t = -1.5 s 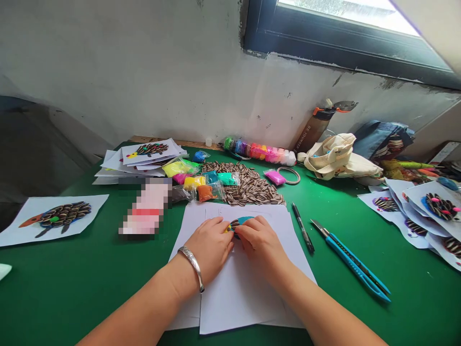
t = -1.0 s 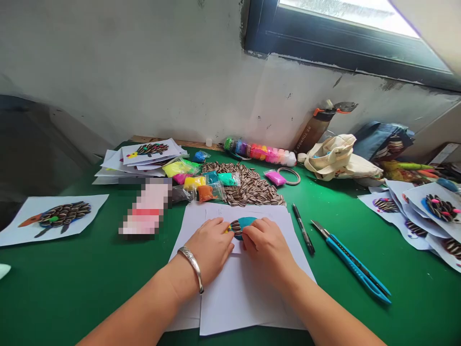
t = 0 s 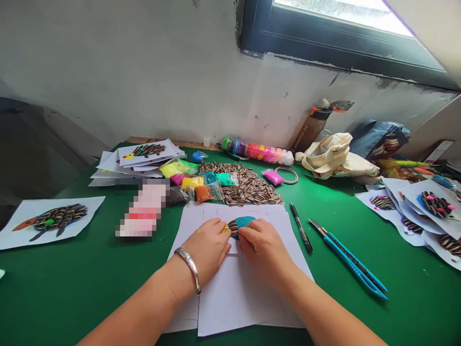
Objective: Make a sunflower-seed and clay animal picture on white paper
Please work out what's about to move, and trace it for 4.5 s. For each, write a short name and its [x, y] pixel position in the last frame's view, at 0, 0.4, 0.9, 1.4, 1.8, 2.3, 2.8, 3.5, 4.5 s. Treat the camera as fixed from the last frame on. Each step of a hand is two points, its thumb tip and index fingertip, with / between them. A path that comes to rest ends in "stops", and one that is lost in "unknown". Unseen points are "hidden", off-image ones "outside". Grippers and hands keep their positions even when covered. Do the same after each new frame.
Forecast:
right hand: [244, 234]/[241, 243] [244, 234]/[243, 246] [246, 232]/[244, 244] [243, 233]/[243, 243] [243, 233]/[242, 243] [245, 234]/[243, 243] [245, 235]/[240, 239] [246, 233]/[241, 241] [250, 215]/[242, 219]

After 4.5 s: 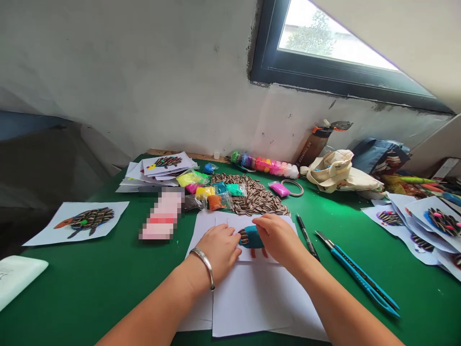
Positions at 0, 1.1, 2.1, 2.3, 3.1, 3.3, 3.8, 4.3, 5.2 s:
striped sunflower seed: hidden [258, 225] [247, 228] [246, 228] [245, 229] [245, 230] [245, 230] hidden hidden
left hand: [239, 249]/[238, 248] [239, 246]/[240, 244] [238, 247]/[242, 233] stops
right hand: [259, 223]/[251, 227] [260, 225]/[258, 227] [253, 227]/[247, 229] [252, 226]/[246, 229] [251, 226]/[245, 229] [250, 227]/[244, 230] [254, 228]/[247, 234] [261, 221]/[253, 222] [262, 216]/[256, 217]

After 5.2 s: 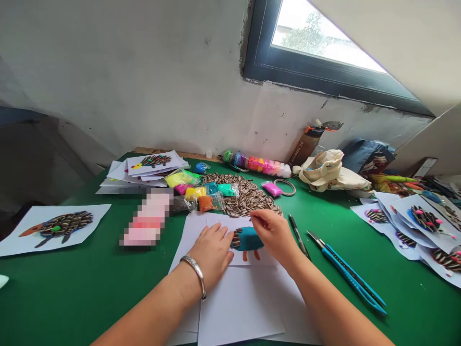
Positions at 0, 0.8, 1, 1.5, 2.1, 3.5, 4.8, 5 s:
striped sunflower seed: [251, 218] [240, 231] [239, 231] [238, 232] [240, 232] hidden hidden hidden
left hand: [230, 252]/[235, 235] [231, 252]/[234, 235] [230, 252]/[234, 235] [230, 252]/[234, 236] [231, 252]/[235, 236] [241, 248]/[243, 237] [236, 238]/[240, 239] [232, 243]/[238, 237]
right hand: [254, 218]/[248, 218] [245, 232]/[239, 235] [246, 233]/[239, 237] [244, 233]/[237, 235] [247, 236]/[248, 246] [247, 240]/[244, 247] [251, 236]/[246, 241] [250, 237]/[245, 242]

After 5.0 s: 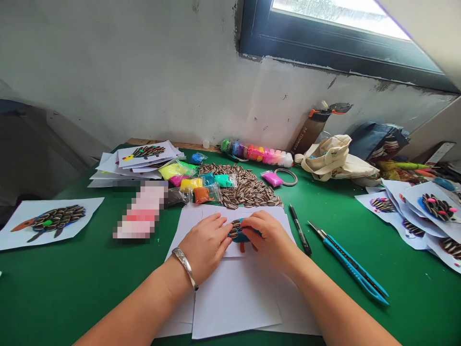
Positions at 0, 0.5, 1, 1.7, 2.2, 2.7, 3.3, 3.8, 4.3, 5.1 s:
striped sunflower seed: hidden hidden hidden hidden hidden hidden hidden [266, 203] [252, 218] [238, 228]
left hand: [228, 236]/[234, 229] [227, 241]/[232, 237] [228, 241]/[232, 237] [227, 242]/[232, 237] [228, 241]/[233, 237] [227, 243]/[232, 236] [227, 244]/[231, 238] [228, 244]/[231, 236] [228, 245]/[232, 236] [229, 242]/[233, 242]
right hand: [246, 229]/[241, 235] [243, 229]/[239, 234] [246, 229]/[244, 235] [247, 228]/[248, 244] [245, 232]/[245, 245] [274, 204]/[267, 199] [269, 207]/[268, 207] [269, 206]/[264, 203] [258, 218]/[248, 217] [246, 234]/[240, 242]

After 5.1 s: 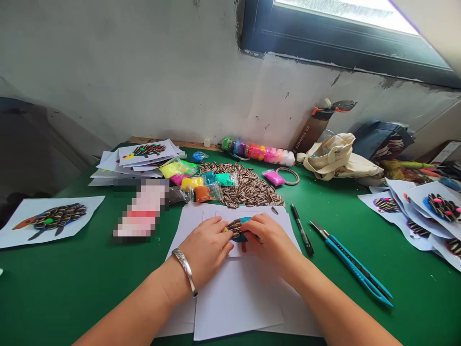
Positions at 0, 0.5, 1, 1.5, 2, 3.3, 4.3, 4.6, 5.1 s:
striped sunflower seed: [274, 210] [274, 210] [274, 210] [274, 210] [275, 211] [273, 200] [251, 223] [247, 226] [237, 236]
right hand: [247, 233]/[241, 241] [247, 233]/[243, 241] [252, 231]/[250, 242] [250, 235]/[246, 247] [280, 207]/[274, 207] [275, 206]/[270, 206] [254, 225]/[250, 229] [252, 228]/[246, 232] [249, 239]/[240, 246]

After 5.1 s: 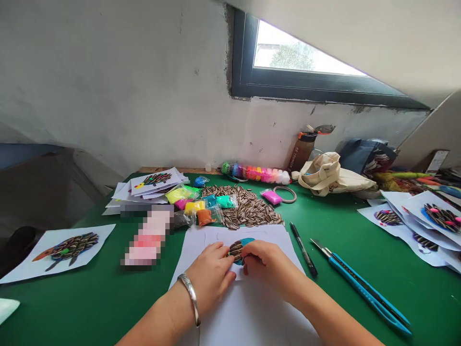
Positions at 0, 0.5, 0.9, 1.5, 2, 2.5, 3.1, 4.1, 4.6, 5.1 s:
left hand: [232, 271]/[237, 265] [232, 271]/[237, 267] [233, 273]/[237, 266] [233, 271]/[236, 268] [234, 271]/[235, 268] [234, 271]/[236, 267] [234, 271]/[237, 267] [232, 271]/[237, 269] [232, 269]/[240, 255] [231, 269]/[236, 259]
right hand: [251, 260]/[243, 268] [252, 260]/[242, 270] [252, 260]/[246, 270] [251, 257]/[251, 269] [249, 257]/[248, 267] [252, 258]/[251, 271] [251, 265]/[243, 271] [256, 274]/[240, 269] [259, 263]/[238, 250] [262, 249]/[247, 242]

